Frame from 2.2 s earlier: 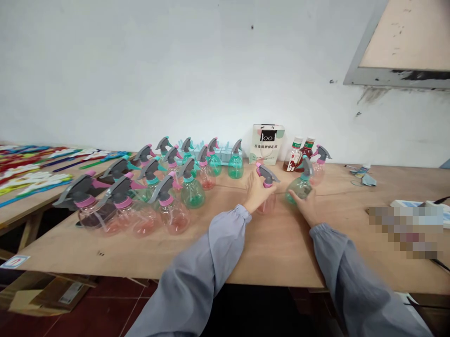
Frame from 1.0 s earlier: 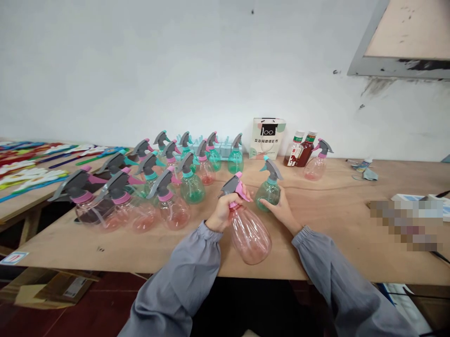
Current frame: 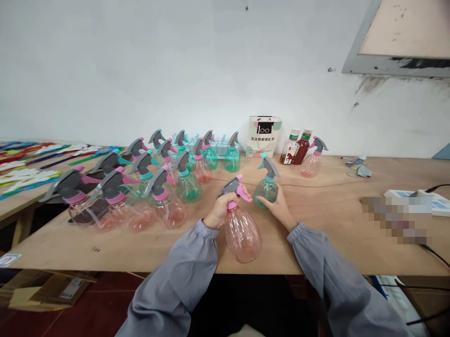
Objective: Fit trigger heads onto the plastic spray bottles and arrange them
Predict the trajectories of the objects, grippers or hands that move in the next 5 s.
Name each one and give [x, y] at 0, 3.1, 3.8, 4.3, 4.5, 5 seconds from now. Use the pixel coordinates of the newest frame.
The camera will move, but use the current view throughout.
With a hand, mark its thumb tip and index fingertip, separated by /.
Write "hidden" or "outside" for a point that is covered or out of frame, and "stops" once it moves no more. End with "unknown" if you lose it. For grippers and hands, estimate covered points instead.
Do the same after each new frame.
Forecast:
pink spray bottle: [241, 225] [228, 156] stops
green spray bottle: [266, 186] [231, 202] [228, 208] [231, 210] [232, 213] [232, 205]
pink spray bottle: [311, 160] [311, 160] [301, 169] [290, 178] [284, 183] [274, 187]
left hand: [241, 199]/[247, 194] [235, 179]/[239, 169] [231, 179]/[235, 176] [228, 183]/[230, 184] [230, 186]/[235, 185] [232, 185]/[234, 184]
right hand: [258, 197]/[270, 181] [332, 181]/[349, 176] unknown

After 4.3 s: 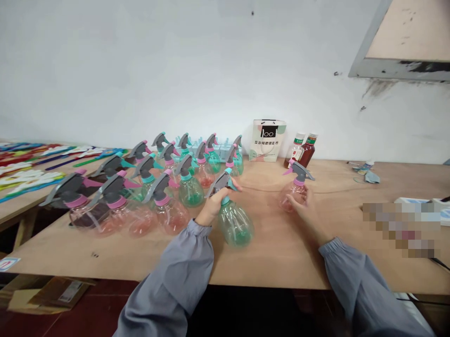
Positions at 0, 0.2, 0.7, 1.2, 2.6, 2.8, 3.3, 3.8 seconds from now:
green spray bottle: [234, 217] [235, 221] [235, 213] [233, 212] [225, 195] stops
pink spray bottle: [296, 188] [292, 192] [282, 196] [283, 198] [269, 219] [269, 222] [265, 219] [265, 222]
left hand: [231, 189]/[234, 190] [234, 192]/[239, 192] [235, 191]/[238, 190] [229, 186]/[232, 187] [231, 188]/[226, 185] stops

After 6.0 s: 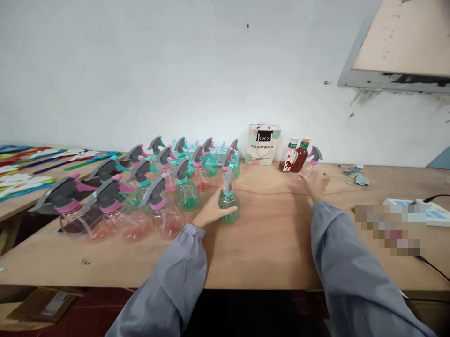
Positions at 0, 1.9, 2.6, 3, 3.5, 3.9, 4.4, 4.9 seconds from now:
pink spray bottle: [226, 161] [224, 191] [224, 190] [224, 190] [224, 190] [224, 191] [226, 190] [229, 191]
green spray bottle: [229, 200] [257, 207] [252, 208] [251, 206] [275, 192] [305, 189] [330, 187] [325, 184]
left hand: [236, 208]/[233, 189] [234, 203]/[225, 184] [234, 202]/[225, 184] unknown
right hand: [301, 172]/[322, 171] [262, 178]/[254, 169] [256, 177]/[248, 170] [256, 177]/[252, 171] [276, 168]/[274, 165] unknown

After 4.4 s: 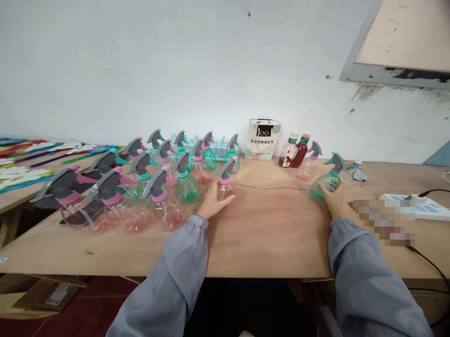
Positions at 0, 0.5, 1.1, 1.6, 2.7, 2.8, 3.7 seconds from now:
pink spray bottle: [225, 183] [228, 184] [266, 200] [265, 199] [259, 188] [259, 188] [256, 191]
green spray bottle: [232, 153] [232, 153] [232, 153] hidden [221, 192] stops
left hand: [233, 196]/[224, 178] [234, 198]/[226, 179] [240, 174]/[237, 168] unknown
right hand: [318, 183]/[334, 175] [320, 183]/[343, 174] [259, 184]/[264, 167] [257, 191]/[255, 169] [261, 166]/[258, 160] [262, 166]/[258, 159] [260, 169]/[255, 162]

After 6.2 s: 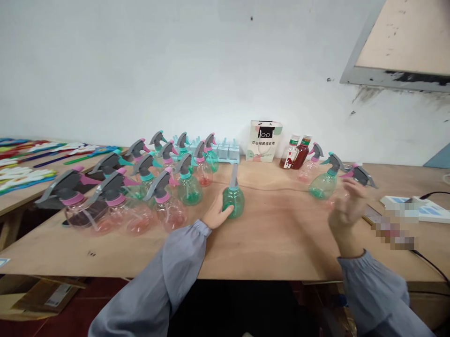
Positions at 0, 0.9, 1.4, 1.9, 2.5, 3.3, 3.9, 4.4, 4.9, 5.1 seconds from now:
green spray bottle: [233, 197] [248, 200] [251, 199] [247, 200] [249, 203] [246, 199] [277, 182] [286, 173] [292, 166] [290, 167]
pink spray bottle: [169, 207] [169, 206] [217, 181] [218, 182] [218, 181] [219, 182] [218, 183] [219, 183] [220, 183] [223, 183]
left hand: [235, 206]/[230, 187] [179, 204]/[159, 191] [225, 186]/[218, 174] [228, 189]/[218, 175] [228, 189]/[218, 176] [229, 190]/[220, 176] [228, 190]/[219, 177] [228, 191]/[220, 179] [229, 192]/[220, 181] [226, 195]/[222, 179]
right hand: [335, 191]/[343, 182] [243, 186]/[236, 178] [254, 177]/[247, 169] [253, 176]/[247, 169] [252, 179]/[246, 172] [250, 177]/[248, 174] [277, 169]/[285, 160] unknown

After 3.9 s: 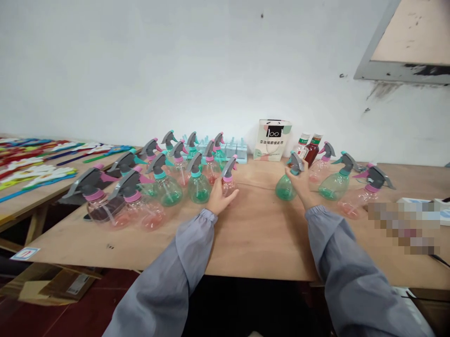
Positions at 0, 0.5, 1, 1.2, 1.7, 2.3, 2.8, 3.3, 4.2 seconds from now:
green spray bottle: [288, 182] [296, 172] [302, 165] stops
pink spray bottle: [227, 182] [228, 182] [228, 182] [232, 182] [247, 196] [243, 201] [257, 195] [252, 197] [251, 195]
green spray bottle: [199, 183] [199, 183] [199, 183] [199, 183] [199, 183] [207, 190] [214, 193] stops
left hand: [237, 189]/[228, 177] [237, 190]/[229, 178] [238, 192]/[229, 180] [234, 195]/[230, 179] [231, 193]/[220, 176] [212, 182]/[203, 176] [219, 185]/[214, 183] [220, 185]/[215, 182] [219, 184]/[218, 180]

